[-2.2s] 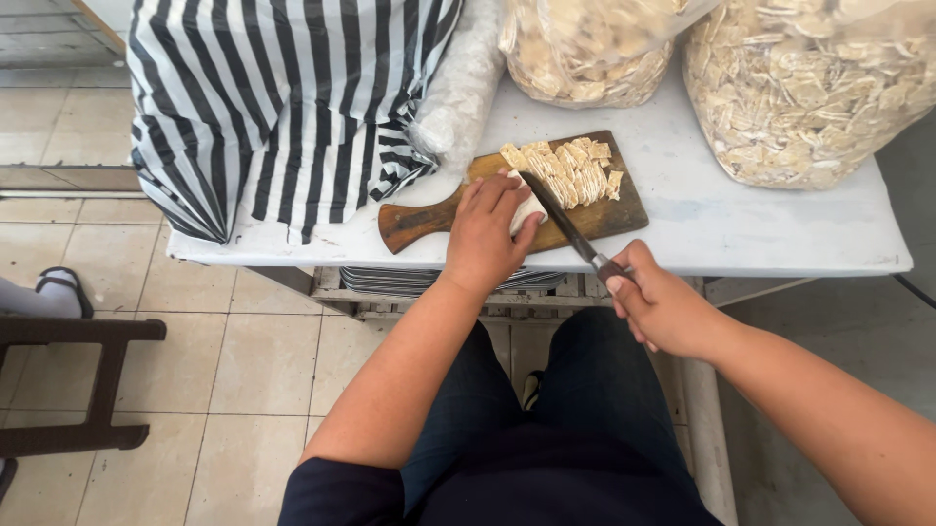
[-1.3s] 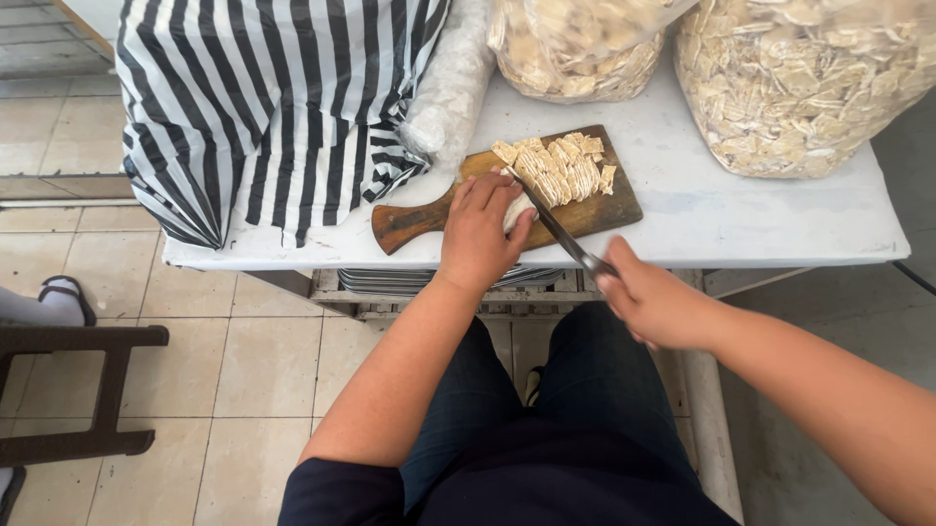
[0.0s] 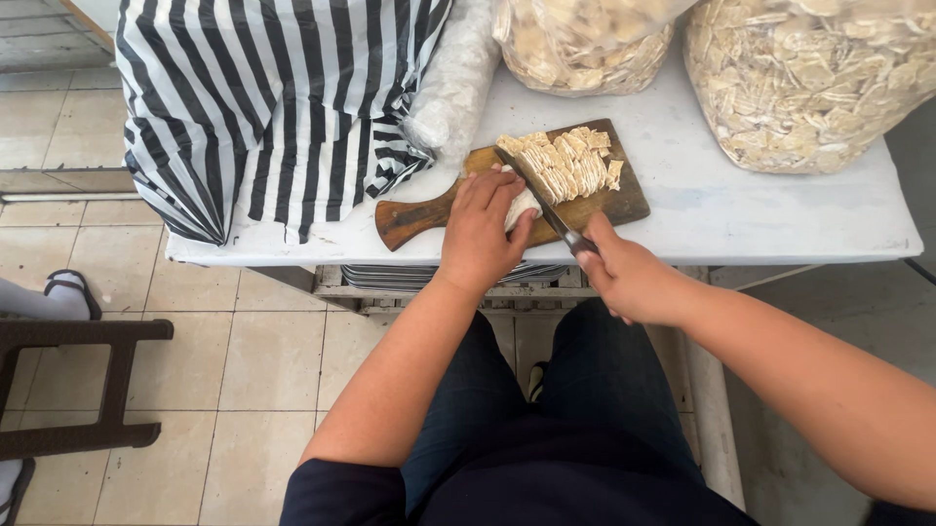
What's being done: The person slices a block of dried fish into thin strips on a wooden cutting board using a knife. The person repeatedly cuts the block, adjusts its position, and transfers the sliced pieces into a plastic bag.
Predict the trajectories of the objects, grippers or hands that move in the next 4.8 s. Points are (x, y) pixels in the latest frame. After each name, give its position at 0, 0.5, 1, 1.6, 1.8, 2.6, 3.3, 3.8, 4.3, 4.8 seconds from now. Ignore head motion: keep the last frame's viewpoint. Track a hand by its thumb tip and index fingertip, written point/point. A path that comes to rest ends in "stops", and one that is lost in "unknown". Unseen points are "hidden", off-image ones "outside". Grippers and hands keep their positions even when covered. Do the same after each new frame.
knife with brown wooden handle: (559, 224) (582, 246) (570, 240) (604, 272) (603, 265) (574, 245) (577, 241) (558, 228) (612, 267) (568, 238)
right hand: (582, 261)/(592, 254) (613, 286)/(618, 281) (592, 275)/(601, 269) (637, 311)/(641, 306) (634, 304)/(642, 302) (599, 277)/(608, 275) (607, 282)/(612, 273) (583, 262)/(592, 259) (645, 308)/(649, 304) (590, 274)/(597, 268)

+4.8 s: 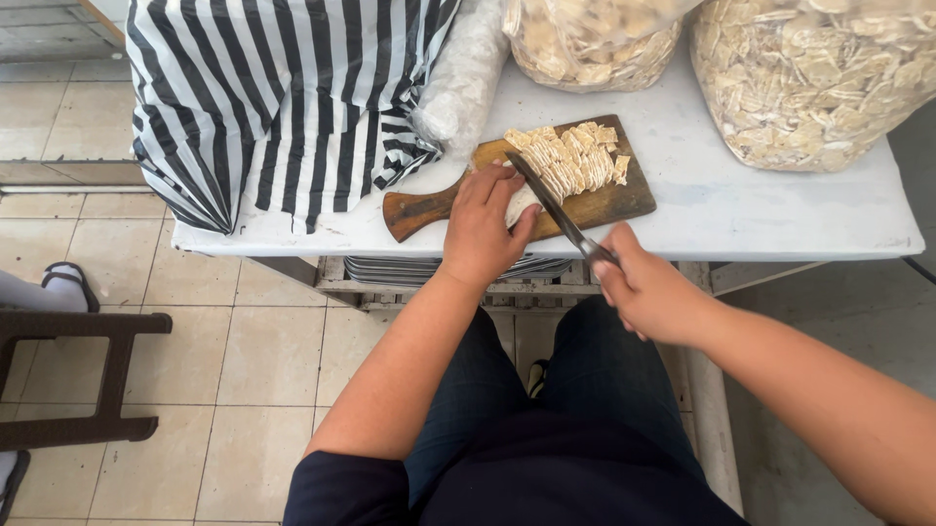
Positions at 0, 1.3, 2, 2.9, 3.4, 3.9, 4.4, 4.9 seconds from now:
knife with brown wooden handle: (575, 232) (573, 235) (586, 249) (592, 237) (603, 237) (646, 222) (688, 220) (700, 218)
white block of dried fish: (521, 200) (522, 202) (527, 203) (540, 189) stops
left hand: (533, 209)/(520, 180) (532, 209)/(521, 180) (534, 209)/(524, 180) (527, 144)/(546, 130) (531, 157)/(566, 126) (532, 148)/(569, 113) (592, 140)/(605, 113) (613, 129)/(616, 118)
right hand: (596, 268)/(603, 263) (594, 268)/(600, 261) (612, 284)/(620, 281) (626, 269)/(626, 269) (637, 269)/(636, 270) (678, 267)/(676, 248) (708, 259)/(706, 245) (718, 258)/(716, 247)

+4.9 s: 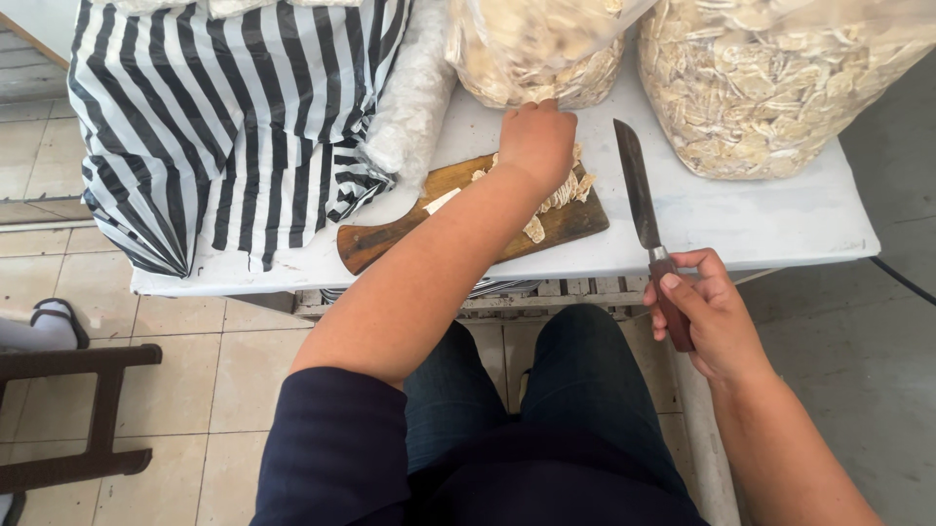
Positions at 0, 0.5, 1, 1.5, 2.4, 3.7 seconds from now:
knife with brown wooden handle: (649, 235) (625, 239) (569, 246) (521, 260) (524, 264) (534, 269)
white block of dried fish: (445, 203) (445, 203) (449, 234) (440, 240) (433, 245) (430, 243)
pile of thin beige slices: (563, 191) (563, 191) (526, 188) stops
left hand: (561, 148)/(563, 137) (527, 153)/(530, 144) (478, 250)/(450, 184) (478, 250)/(455, 199) (473, 243)/(461, 214) (478, 242)/(463, 216)
right hand: (668, 276)/(668, 263) (640, 274)/(641, 263) (600, 297)/(600, 276) (552, 300)/(550, 286) (559, 302)/(557, 291) (570, 310)/(574, 307)

